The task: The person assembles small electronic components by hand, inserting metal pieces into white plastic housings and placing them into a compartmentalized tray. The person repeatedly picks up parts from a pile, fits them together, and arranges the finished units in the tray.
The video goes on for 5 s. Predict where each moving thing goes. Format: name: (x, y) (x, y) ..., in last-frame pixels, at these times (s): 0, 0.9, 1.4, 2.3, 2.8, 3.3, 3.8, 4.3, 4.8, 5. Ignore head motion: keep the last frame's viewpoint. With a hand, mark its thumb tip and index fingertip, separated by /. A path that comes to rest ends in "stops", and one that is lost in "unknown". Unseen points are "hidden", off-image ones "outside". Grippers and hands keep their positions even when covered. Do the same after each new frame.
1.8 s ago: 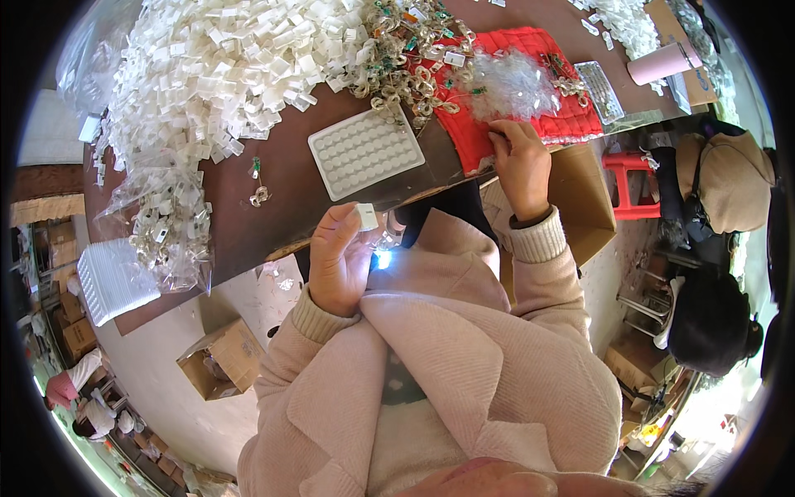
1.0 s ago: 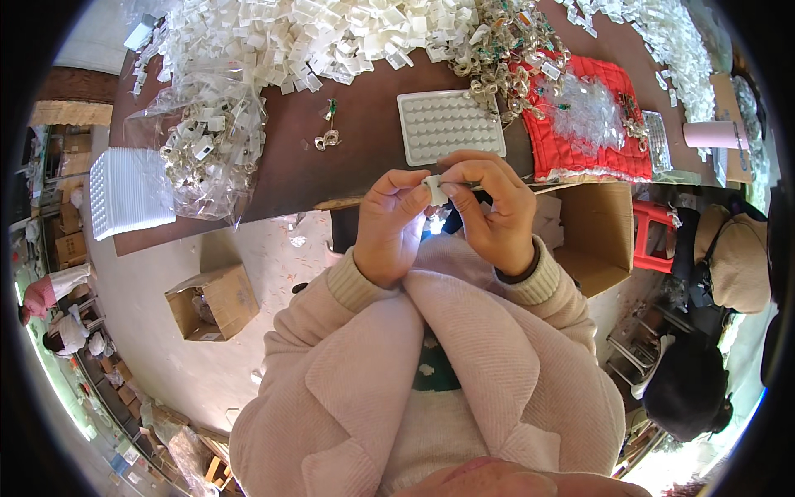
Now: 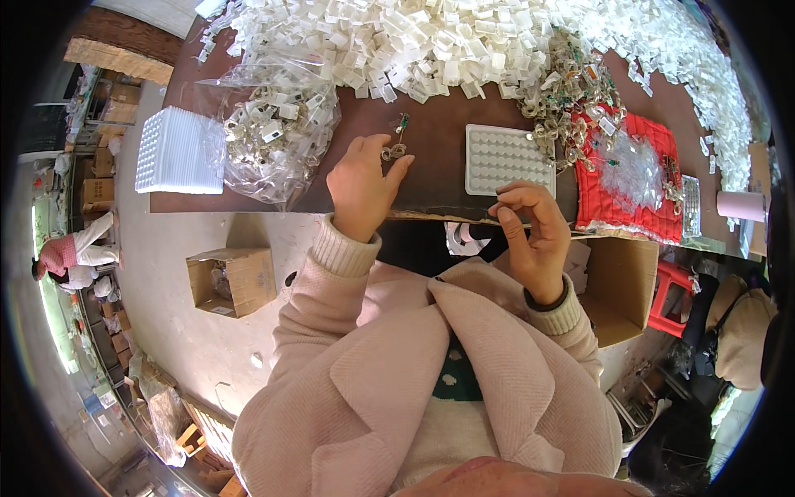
white plastic housing with LED string: (464, 220) (424, 216) (421, 218) hidden hidden (458, 121) (448, 201) (430, 215) (429, 223) (427, 224)
coiled LED string with green circuit board: (396, 144) (476, 210) (471, 214) (519, 194) (506, 193) (533, 201) (512, 206) (488, 209) (480, 210) (479, 213)
white hinged plastic housing: hidden hidden hidden hidden hidden (496, 111) (493, 189) (469, 188) (462, 186) (460, 187)
left hand: (402, 153)/(388, 143) (461, 216)/(459, 207) (454, 213)/(457, 207) (462, 50)/(458, 31) (448, 39)/(459, 29) (493, 128)/(482, 120) (482, 206)/(488, 187) (475, 218)/(464, 195) (467, 211)/(450, 191) (466, 212)/(449, 189)
right hand: (500, 211)/(503, 198) (484, 212)/(492, 195) (478, 219)/(487, 192) (525, 204)/(528, 195) (515, 204)/(516, 194) (534, 211)/(538, 198) (520, 212)/(525, 196) (495, 220)/(498, 204) (483, 225)/(492, 200) (486, 222)/(500, 206)

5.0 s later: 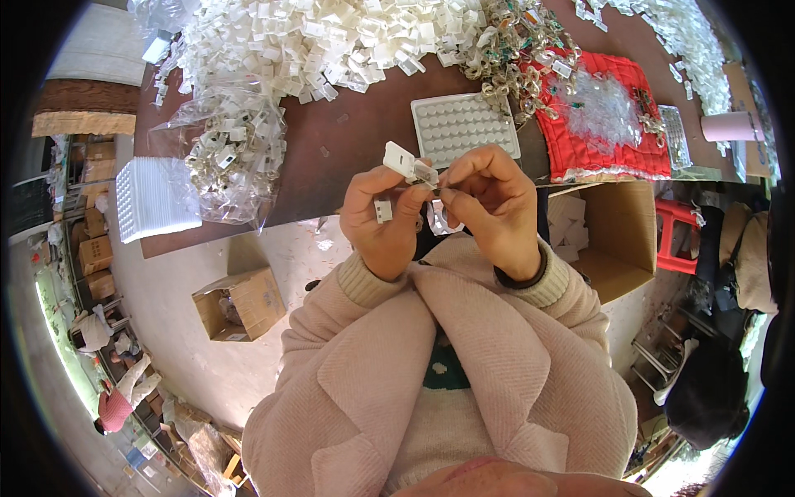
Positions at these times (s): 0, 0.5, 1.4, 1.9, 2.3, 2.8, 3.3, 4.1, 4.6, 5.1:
white plastic housing with LED string: (384, 210) (369, 197) (371, 188) (373, 188) (372, 187) (372, 185) (375, 187) (376, 187) (377, 189) (387, 191)
coiled LED string with green circuit board: (432, 188) (415, 215) (418, 204) (419, 203) (417, 203) (416, 203) (419, 203) (418, 205) (423, 206) (433, 199)
white hinged plastic housing: (407, 165) (397, 157) (400, 158) (404, 158) (403, 158) (404, 157) (408, 159) (408, 161) (412, 160) (425, 152)
left hand: (422, 189)/(398, 170) (390, 183)/(384, 170) (391, 174)/(395, 166) (393, 172)/(395, 164) (393, 171)/(395, 161) (391, 170)/(396, 160) (395, 171)/(401, 162) (395, 173)/(401, 163) (397, 173)/(404, 163) (416, 175)/(419, 160)
right hand: (443, 195)/(452, 175) (424, 189)/(442, 169) (504, 138)/(501, 127) (522, 105)/(520, 90) (533, 98)/(531, 83) (519, 97)/(520, 92) (514, 94)/(521, 95) (509, 102)/(507, 96) (505, 120)/(502, 111) (448, 178)/(444, 158)

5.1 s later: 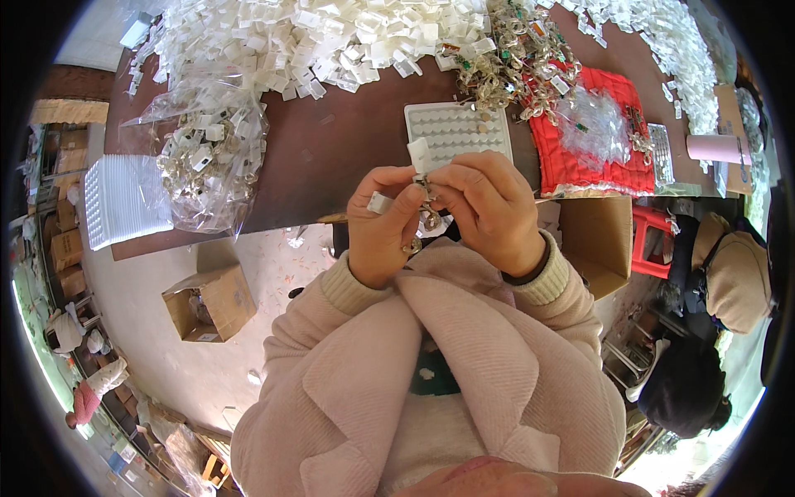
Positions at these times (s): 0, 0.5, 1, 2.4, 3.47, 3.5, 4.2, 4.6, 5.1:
white plastic housing with LED string: (378, 203) (381, 198) (376, 197) (372, 204) (398, 208) (401, 209) (412, 211) (409, 206) (399, 208)
coiled LED string with green circuit board: (427, 214) (423, 220) (423, 218) (419, 236) (439, 241) (440, 242) (457, 238) (453, 240) (447, 237)
white hinged plastic housing: (421, 164) (420, 177) (417, 166) (416, 193) (434, 199) (435, 199) (453, 206) (448, 203) (443, 203)
left hand: (409, 187)/(413, 171) (409, 183)/(414, 172) (403, 182)/(410, 172) (394, 188)/(416, 182) (419, 187)/(429, 188) (422, 187)/(430, 190) (440, 200)/(447, 193) (433, 196)/(443, 190) (427, 200)/(432, 183)
right hand: (444, 192)/(443, 173) (441, 200)/(425, 172) (490, 136)/(487, 124) (425, 203)/(422, 187) (450, 210)/(451, 203) (452, 210)/(452, 203) (496, 197)/(503, 179) (583, 164)/(584, 161) (577, 159)/(578, 148)

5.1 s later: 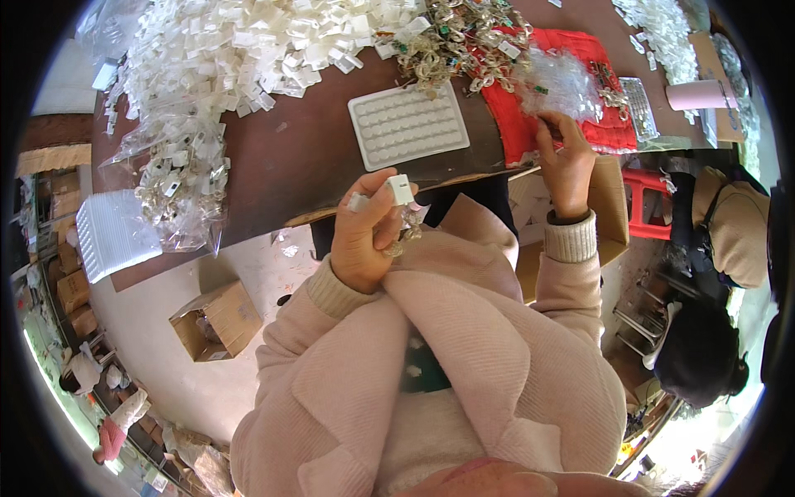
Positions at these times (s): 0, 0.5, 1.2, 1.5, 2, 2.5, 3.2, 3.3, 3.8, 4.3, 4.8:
white plastic housing with LED string: (356, 201) (357, 200) (357, 209) (357, 211) (352, 198) (342, 200) (325, 202) (327, 202) (324, 202) (326, 194) (313, 177)
white hinged plastic housing: (400, 190) (400, 189) (404, 194) (405, 196) (389, 191) (379, 201) (346, 189) (345, 191) (338, 193) hidden hidden
coiled LED string with green circuit board: hidden hidden hidden hidden hidden (544, 87) (398, 156) (379, 177) (372, 186) (510, 41) (479, 92)
left hand: (381, 189)/(387, 172) (380, 183)/(389, 166) (386, 195)/(391, 174) (391, 195)/(394, 178) (371, 185)/(388, 171) (366, 181)/(386, 178) (369, 189)/(367, 168) (371, 187)/(366, 168) (361, 178)/(366, 172) (362, 170)/(369, 160) (357, 46)/(338, 44)
right hand: (543, 123)/(542, 112) (538, 122)/(540, 114) (424, 181)/(418, 176) (422, 192)/(419, 182) (490, 121)/(490, 106) (546, 93)/(548, 80) (407, 167)/(380, 118) (389, 189)/(352, 150) (394, 192)/(379, 173) (517, 42)/(513, 34) (488, 93)/(487, 77)

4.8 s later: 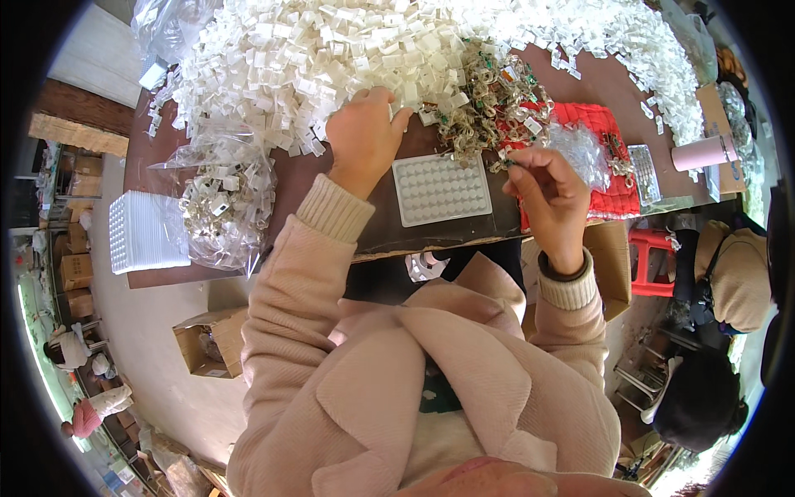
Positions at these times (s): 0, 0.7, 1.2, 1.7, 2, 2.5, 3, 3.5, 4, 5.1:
white plastic housing with LED string: (357, 225) (344, 202) (343, 257) (335, 261) (334, 261) (343, 268) (339, 257) (346, 243) (348, 242) (358, 248)
coiled LED string with green circuit board: (506, 168) (429, 202) (407, 216) (390, 238) (387, 243) (390, 240) (400, 246) (417, 240) (416, 235) (405, 241)
white hinged plastic housing: hidden (387, 205) (388, 227) (370, 224) (366, 225) (372, 219) (367, 212) (376, 206) (379, 206) (391, 206)
thin metal tool: hidden hidden hidden hidden hidden hidden hidden (492, 185) (467, 158) hidden
left hand: (403, 111)/(387, 105) (377, 199)/(379, 203) (391, 247)/(379, 224) (384, 246)/(368, 225) (379, 245)/(359, 228) (382, 244)/(362, 228) (366, 239)/(359, 226) (366, 223)/(371, 215) (369, 225)/(371, 215) (385, 231)/(385, 213)
right hand: (513, 169)/(513, 155) (440, 203)/(438, 191) (414, 223)/(408, 204) (405, 241)/(396, 227) (400, 254)/(391, 235) (404, 245)/(404, 232) (396, 247)/(390, 231) (484, 182)/(471, 169) (462, 157)/(460, 145) (415, 234)/(404, 221)

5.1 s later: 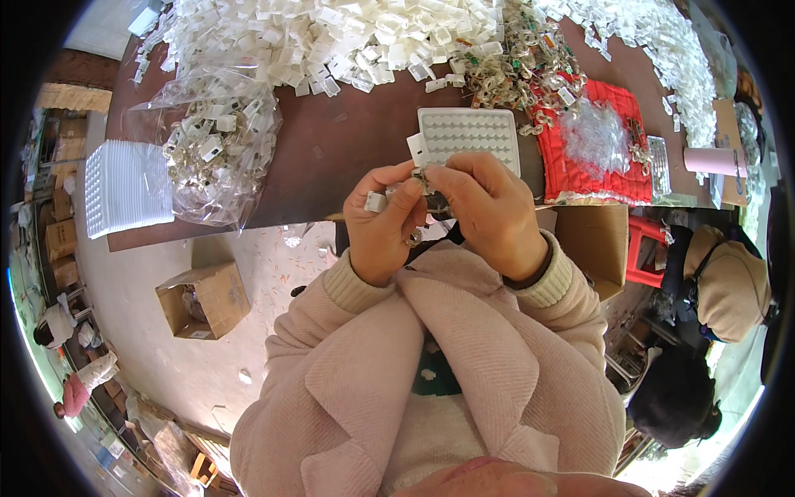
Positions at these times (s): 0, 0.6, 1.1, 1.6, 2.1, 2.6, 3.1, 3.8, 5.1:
white plastic housing with LED string: (375, 203) (374, 199) (381, 198) (370, 193) (350, 194) (354, 199) (374, 204) (394, 207) (388, 209)
coiled LED string with green circuit board: (432, 199) (445, 214) (446, 226) (435, 222) (411, 207) (415, 219) (436, 228) (462, 236) (449, 244)
white hinged plastic housing: (420, 158) (421, 167) (428, 184) (413, 164) (386, 164) (393, 168) (416, 177) (442, 182) (442, 189)
white compartment tray: (468, 142) (468, 142) (468, 142) (468, 142) (465, 142) (621, 209) hidden hidden hidden
thin metal tool: hidden hidden (473, 195) (501, 161) (521, 179) (535, 193) (546, 204) (477, 177) hidden
left hand: (409, 185)/(410, 165) (409, 185)/(413, 170) (411, 184)/(422, 175) (393, 177)/(407, 163) (368, 174)/(383, 164) (371, 179)/(386, 169) (393, 189)/(408, 175) (422, 195)/(429, 181) (420, 199)/(431, 187)
right hand: (446, 192)/(436, 176) (449, 192)/(441, 171) (437, 187)/(439, 176) (487, 170)/(488, 144) (485, 178)/(489, 172) (603, 241)/(608, 240) (557, 217)/(563, 207) (500, 184)/(505, 174) (450, 174)/(440, 165)

